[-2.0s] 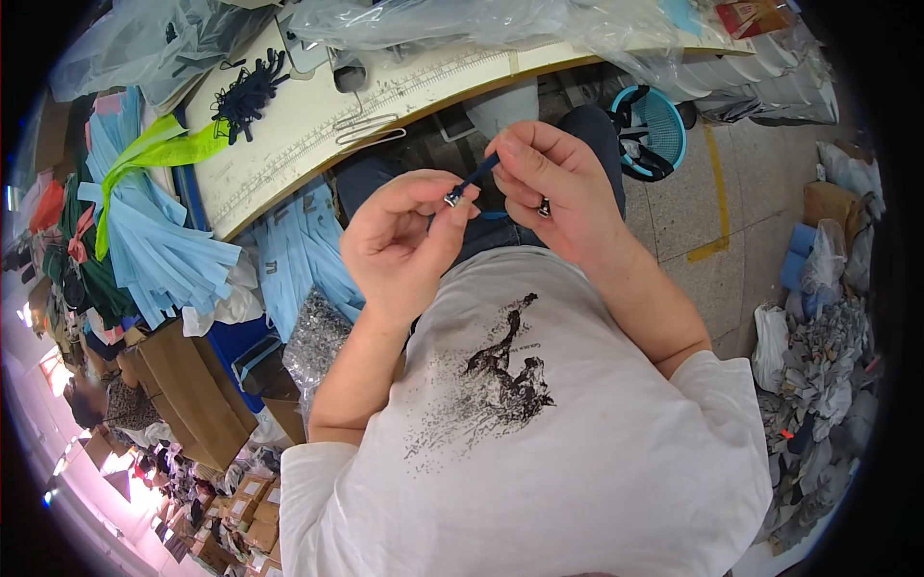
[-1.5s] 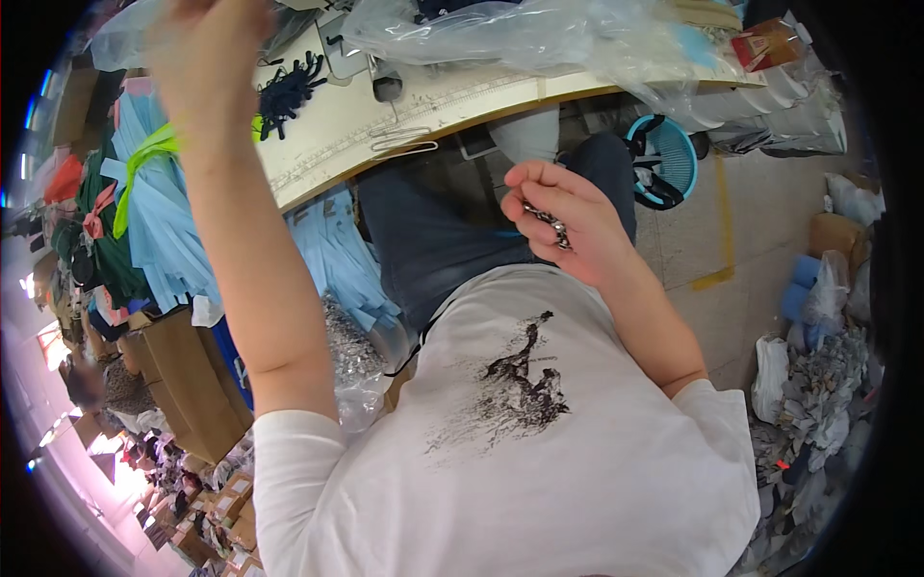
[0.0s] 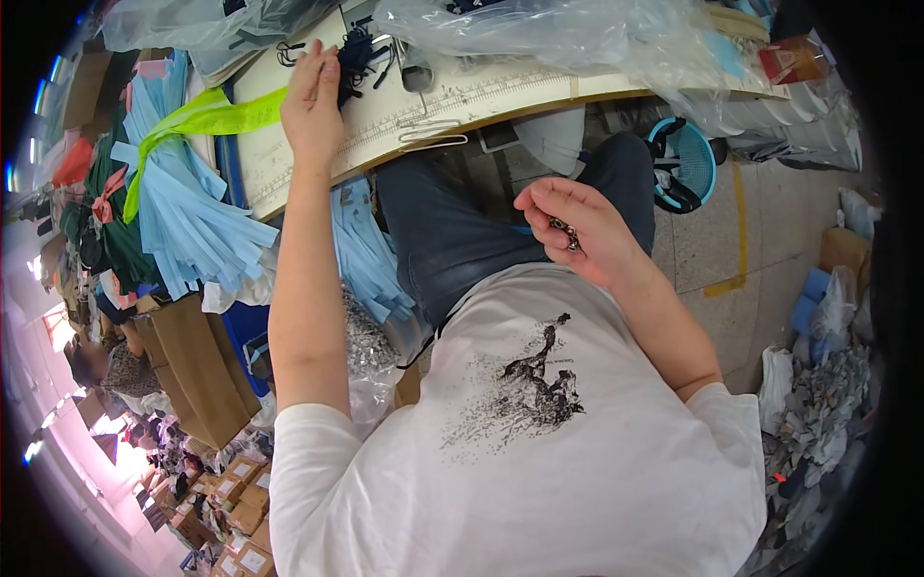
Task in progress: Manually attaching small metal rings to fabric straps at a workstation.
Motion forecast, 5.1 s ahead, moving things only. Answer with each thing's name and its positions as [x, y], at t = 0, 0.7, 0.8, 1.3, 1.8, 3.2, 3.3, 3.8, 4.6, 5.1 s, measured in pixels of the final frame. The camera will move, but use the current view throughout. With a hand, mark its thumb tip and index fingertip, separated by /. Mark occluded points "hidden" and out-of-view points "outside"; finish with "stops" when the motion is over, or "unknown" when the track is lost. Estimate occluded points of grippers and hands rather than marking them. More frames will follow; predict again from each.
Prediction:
navy fabric strap: hidden [329, 136] [380, 150] [506, 190] [514, 192] [526, 206] [527, 203] [521, 197] [515, 205] [525, 188]
handful of small metal rings: [564, 232] [576, 229] [580, 226] [595, 229] [593, 225] [583, 205] [581, 201] [578, 203] [595, 223] [596, 222]
small metal ring: hidden [546, 199] [552, 195] [562, 193] [557, 188] [536, 206] [535, 202] [528, 201] [554, 182] [558, 177]
left hand: [332, 62]/[336, 50] [338, 130]/[360, 107] [396, 147]/[427, 132] [502, 198]/[513, 184] [502, 201]/[518, 180] [519, 213]/[518, 205] [519, 212]/[519, 202] [515, 214]/[510, 190] [519, 221]/[507, 176] [489, 210]/[491, 188]
right hand: [541, 192]/[525, 207] [560, 182]/[538, 197] [564, 179]/[538, 192] [577, 175]/[551, 187] [580, 173]/[556, 183] [546, 204]/[532, 200] [545, 201]/[533, 199] [542, 204]/[532, 193] [574, 173]/[553, 170] [577, 171]/[556, 169]

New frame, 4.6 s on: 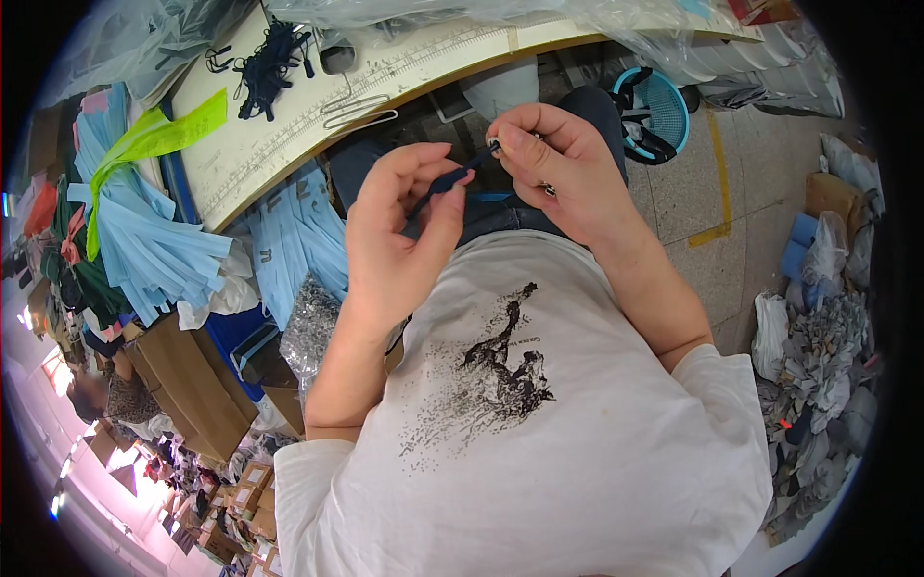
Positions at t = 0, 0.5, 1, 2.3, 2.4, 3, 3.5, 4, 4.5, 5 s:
navy fabric strap: [453, 177] [462, 157] [476, 150] [468, 183] [469, 182] [485, 173] [471, 163] stops
handful of small metal rings: [547, 186] [549, 184] [548, 188] [539, 144] [536, 143] [543, 149] [530, 154] [528, 152] [542, 173] [544, 200]
small metal ring: [494, 146] [498, 140] [493, 144] [479, 179] [477, 179] hidden hidden hidden [455, 164] [439, 176]
left hand: [461, 194]/[440, 147] [427, 187]/[426, 163] [471, 169]/[461, 143] [472, 194]/[463, 169] [472, 196]/[463, 171] [477, 194]/[468, 172] [457, 178]/[452, 163] [462, 175]/[455, 159] [463, 178]/[451, 154] [438, 189]/[441, 152]
right hand: [515, 133]/[493, 133] [518, 130]/[496, 130] [518, 135]/[492, 132] [504, 138]/[495, 128] [503, 140]/[495, 128] [510, 152]/[498, 127] [489, 160]/[483, 158] [487, 153]/[485, 152] [500, 147]/[489, 148] [506, 130]/[486, 141]

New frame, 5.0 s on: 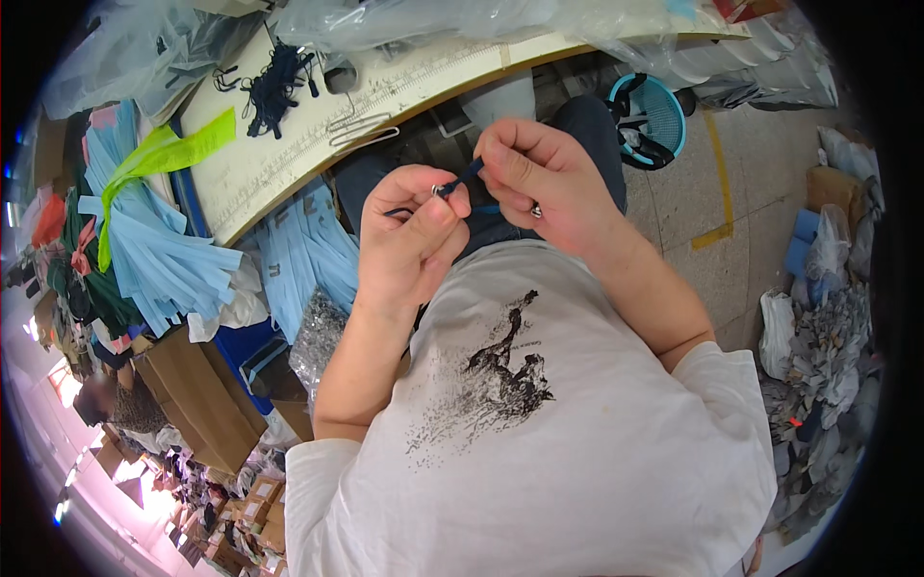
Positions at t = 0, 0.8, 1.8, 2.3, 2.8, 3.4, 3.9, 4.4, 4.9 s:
navy fabric strap: [399, 212] hidden hidden [456, 169] [432, 179] [458, 171] [454, 168] [455, 168] [448, 182]
handful of small metal rings: [536, 209] [504, 185] [514, 193] [542, 186] [549, 206] [529, 205] [520, 207] [519, 208] hidden
small metal ring: hidden hidden hidden [501, 149] [497, 165] [474, 156] [462, 161] [459, 161] [476, 152]
left hand: [437, 203]/[439, 169] [463, 178]/[433, 121] [434, 167]/[439, 162] [454, 181]/[458, 155] [432, 188]/[427, 157] [450, 180]/[450, 171] [448, 177]/[441, 172] [450, 177]/[443, 164] [450, 186]/[447, 171]
right hand: [498, 146]/[480, 156] [459, 203]/[452, 185] [490, 161]/[475, 167] [517, 144]/[487, 147] [515, 152]/[488, 157] [497, 144]/[475, 157] [483, 161]/[468, 161] [476, 166]/[460, 164] [489, 145]/[475, 156]

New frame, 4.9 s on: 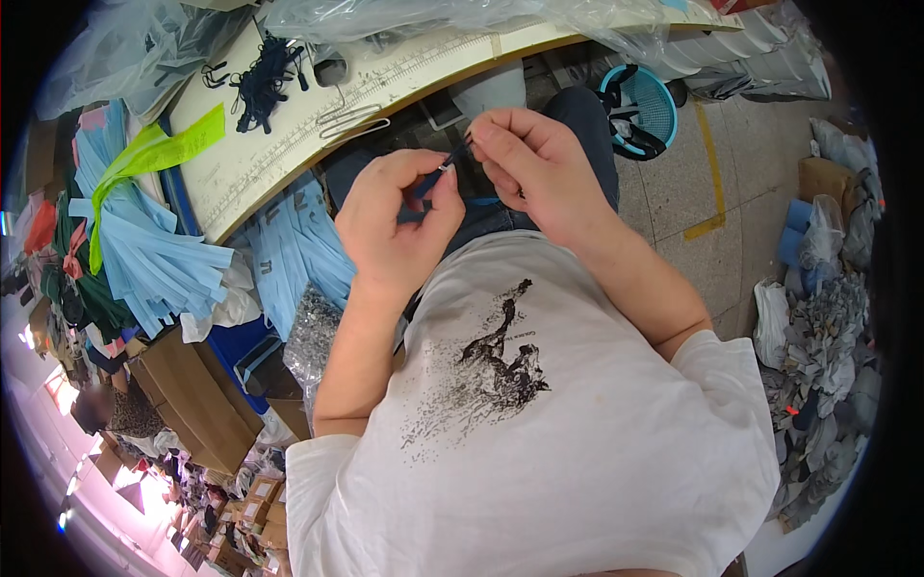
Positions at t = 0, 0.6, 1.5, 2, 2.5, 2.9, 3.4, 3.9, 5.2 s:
navy fabric strap: [440, 170] [454, 152] [456, 150] [455, 142] hidden hidden hidden hidden hidden
navy fabric strap: hidden hidden hidden hidden hidden hidden [279, 116] [441, 154] [456, 157]
handful of small metal rings: hidden hidden [521, 187] [525, 185] [532, 182] [518, 203] [530, 196] [523, 194] [507, 150]
small metal ring: [469, 138] [464, 140] [445, 156] [434, 166] hidden hidden hidden hidden hidden
left hand: [443, 174]/[440, 158] [448, 171]/[445, 145] [443, 171]/[438, 147] [420, 171]/[428, 149] [199, 15]/[206, 5] [315, 81]/[300, 86] [277, 124]/[283, 110] [428, 170]/[431, 160] [449, 170]/[447, 165]
right hand: [483, 131]/[468, 143] [480, 137]/[466, 151] [481, 141]/[470, 138] [491, 117]/[475, 125] [513, 138]/[495, 143] [478, 154]/[462, 172] [492, 145]/[466, 159] [491, 141]/[466, 148] [479, 143]/[460, 150]

